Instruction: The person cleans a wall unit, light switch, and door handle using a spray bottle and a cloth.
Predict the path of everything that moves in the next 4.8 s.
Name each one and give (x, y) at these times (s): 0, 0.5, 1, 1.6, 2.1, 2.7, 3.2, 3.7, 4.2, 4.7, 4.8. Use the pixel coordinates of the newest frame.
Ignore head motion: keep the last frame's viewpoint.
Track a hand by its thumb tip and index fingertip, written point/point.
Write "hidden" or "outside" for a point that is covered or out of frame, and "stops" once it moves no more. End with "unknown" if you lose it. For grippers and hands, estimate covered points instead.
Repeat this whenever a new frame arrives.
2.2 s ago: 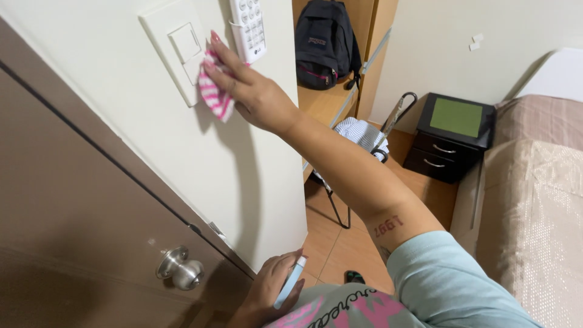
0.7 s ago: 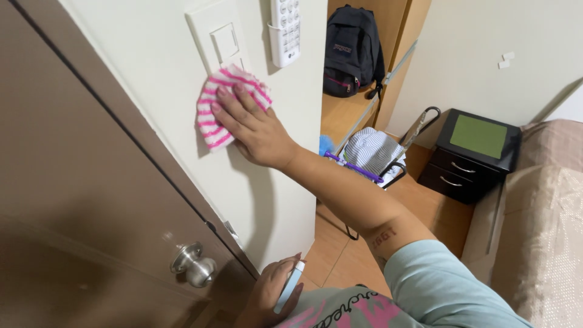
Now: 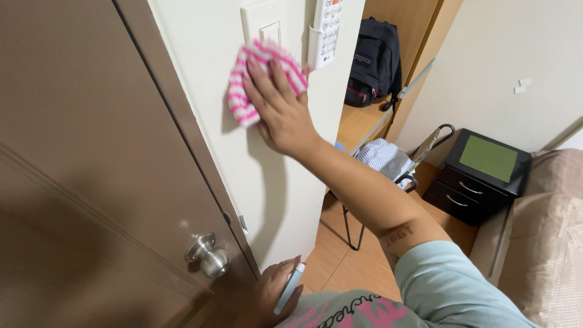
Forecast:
pink and white striped cloth: (260, 80) (269, 23) (264, 21) (288, 89) (292, 97) (282, 96) (281, 94) (270, 105) (260, 106) (250, 107) (270, 98)
light blue spray bottle: (289, 289) (285, 291) (286, 289) (273, 287) (267, 293) (272, 296) (270, 298) (274, 303) stops
left hand: (299, 287)/(298, 260) (294, 289)/(293, 263) (295, 288)/(294, 262) (284, 283)/(282, 260) (279, 287)/(276, 264) (283, 290)/(280, 268) (281, 291)/(279, 269) (282, 297)/(281, 274) (285, 300)/(281, 273) stops
right hand: (258, 112)/(245, 79) (283, 31)/(279, 3) (287, 22)/(287, 6) (293, 95)/(293, 81) (291, 101)/(288, 89) (288, 101)/(284, 96) (285, 95)/(283, 93) (278, 108)/(275, 103) (268, 109)/(266, 104) (260, 113)/(252, 104) (275, 105)/(267, 97)

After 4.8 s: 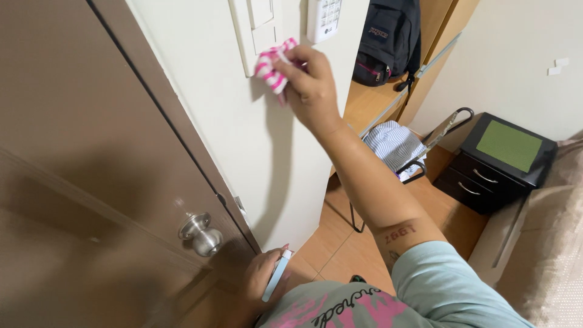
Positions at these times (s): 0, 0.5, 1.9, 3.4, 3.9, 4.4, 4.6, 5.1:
pink and white striped cloth: (273, 67) (276, 66) (272, 81) (260, 88) (266, 97) (264, 92) (273, 42) (252, 31)
right hand: (280, 76)/(270, 65) (283, 72)/(274, 60) (282, 81)/(280, 71) (274, 89)/(265, 73) (278, 98)/(264, 86) (276, 93)/(261, 79) (289, 56)/(270, 25) (271, 29)/outside

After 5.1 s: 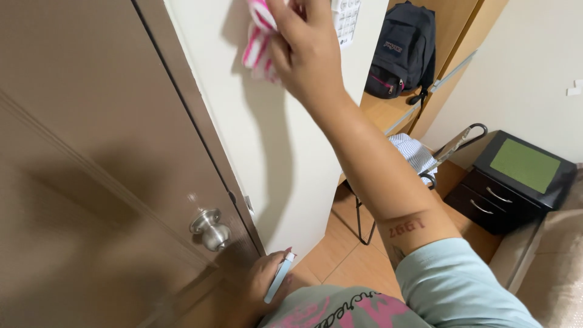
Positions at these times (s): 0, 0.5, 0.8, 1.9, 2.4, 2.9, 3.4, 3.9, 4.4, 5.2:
pink and white striped cloth: (261, 41) (271, 64) (272, 93) (373, 159) (372, 233) (383, 283) outside outside outside outside
light blue spray bottle: (279, 279) (281, 274) (286, 274) (302, 280) (384, 314) outside outside outside outside outside
left hand: (290, 274)/(288, 250) (291, 270)/(290, 247) (297, 272)/(296, 247) (312, 276)/(309, 250) (391, 313)/(396, 272) outside/(368, 303) outside/(334, 323) outside outside (227, 306)/(222, 289)
right hand: (280, 40)/(266, 3) (282, 69)/(264, 43) (272, 101)/(260, 84) (367, 151)/(366, 152) (381, 224)/(364, 218) (397, 274)/(384, 250) outside/(352, 300) (344, 311)/(332, 308) (344, 270)/(321, 285) outside

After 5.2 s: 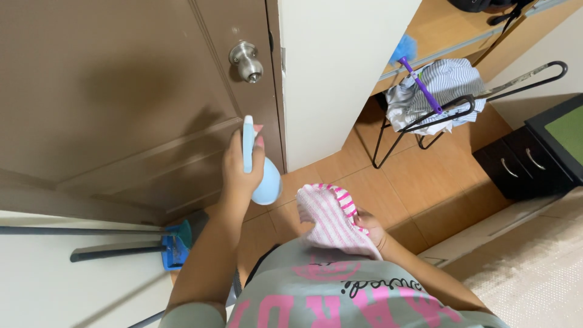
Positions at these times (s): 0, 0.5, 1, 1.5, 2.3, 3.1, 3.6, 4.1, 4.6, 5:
pink and white striped cloth: (333, 219) (348, 214) (373, 137) (219, 28) (256, 79) (249, 81) (231, 85) (230, 75) (228, 99) (230, 91)
light blue spray bottle: (259, 169) (270, 170) (260, 186) (200, 195) (181, 194) (186, 191) (190, 192) (190, 192) (189, 197) (193, 199)
left hand: (258, 142)/(256, 129) (272, 142)/(267, 128) (264, 157)/(258, 143) (204, 176)/(201, 158) (188, 175)/(187, 160) (192, 174)/(192, 157) (197, 175)/(196, 159) stops
right hand: (357, 220)/(330, 206) (364, 198)/(341, 202) (422, 122)/(383, 108) (214, 63)/(209, 30) (253, 47)/(259, 42) (251, 55)/(248, 51) (232, 72)/(234, 57) (225, 75)/(226, 63) (242, 59)/(228, 70) (234, 68)/(235, 59)

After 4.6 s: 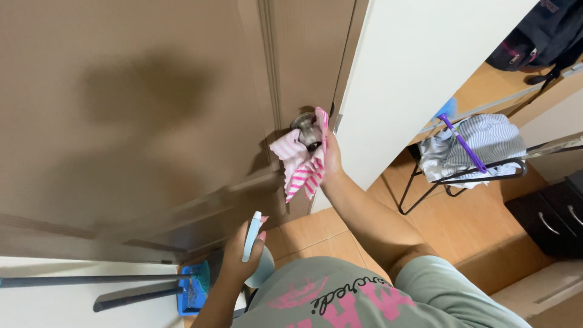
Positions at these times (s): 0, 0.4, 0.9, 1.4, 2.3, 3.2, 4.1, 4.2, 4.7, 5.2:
pink and white striped cloth: (302, 159) (301, 150) (305, 146) (303, 139) (303, 123) (306, 119) (306, 134) (302, 136) (299, 148) (298, 145)
right hand: (319, 124)/(304, 133) (308, 130)/(307, 121) (302, 132)/(304, 124) (299, 140)/(301, 125) (298, 128)/(298, 118) (309, 108)/(312, 105) (311, 117)/(314, 113) (301, 127)/(307, 115) (306, 131)/(306, 120) (313, 123)/(302, 118)

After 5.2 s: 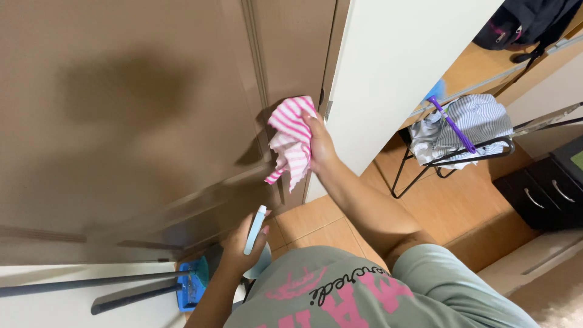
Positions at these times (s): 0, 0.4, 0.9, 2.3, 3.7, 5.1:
pink and white striped cloth: (291, 138) (297, 150) (302, 138) (297, 138) (300, 153) (273, 149)
light blue spray bottle: (258, 247) (254, 248) (257, 245) (255, 244) (266, 245) (272, 256)
brown door with silver knob: (164, 128) (164, 128) (164, 128) (167, 118) (187, 121) (169, 124)
left hand: (266, 229)/(264, 212) (262, 230)/(261, 214) (264, 228)/(264, 211) (264, 227)/(262, 210) (276, 230)/(276, 210) (277, 239)/(275, 220)
right hand: (306, 115)/(294, 110) (315, 117)/(296, 123) (309, 128)/(321, 122) (309, 114)/(312, 113) (314, 125)/(306, 120) (286, 129)/(280, 122)

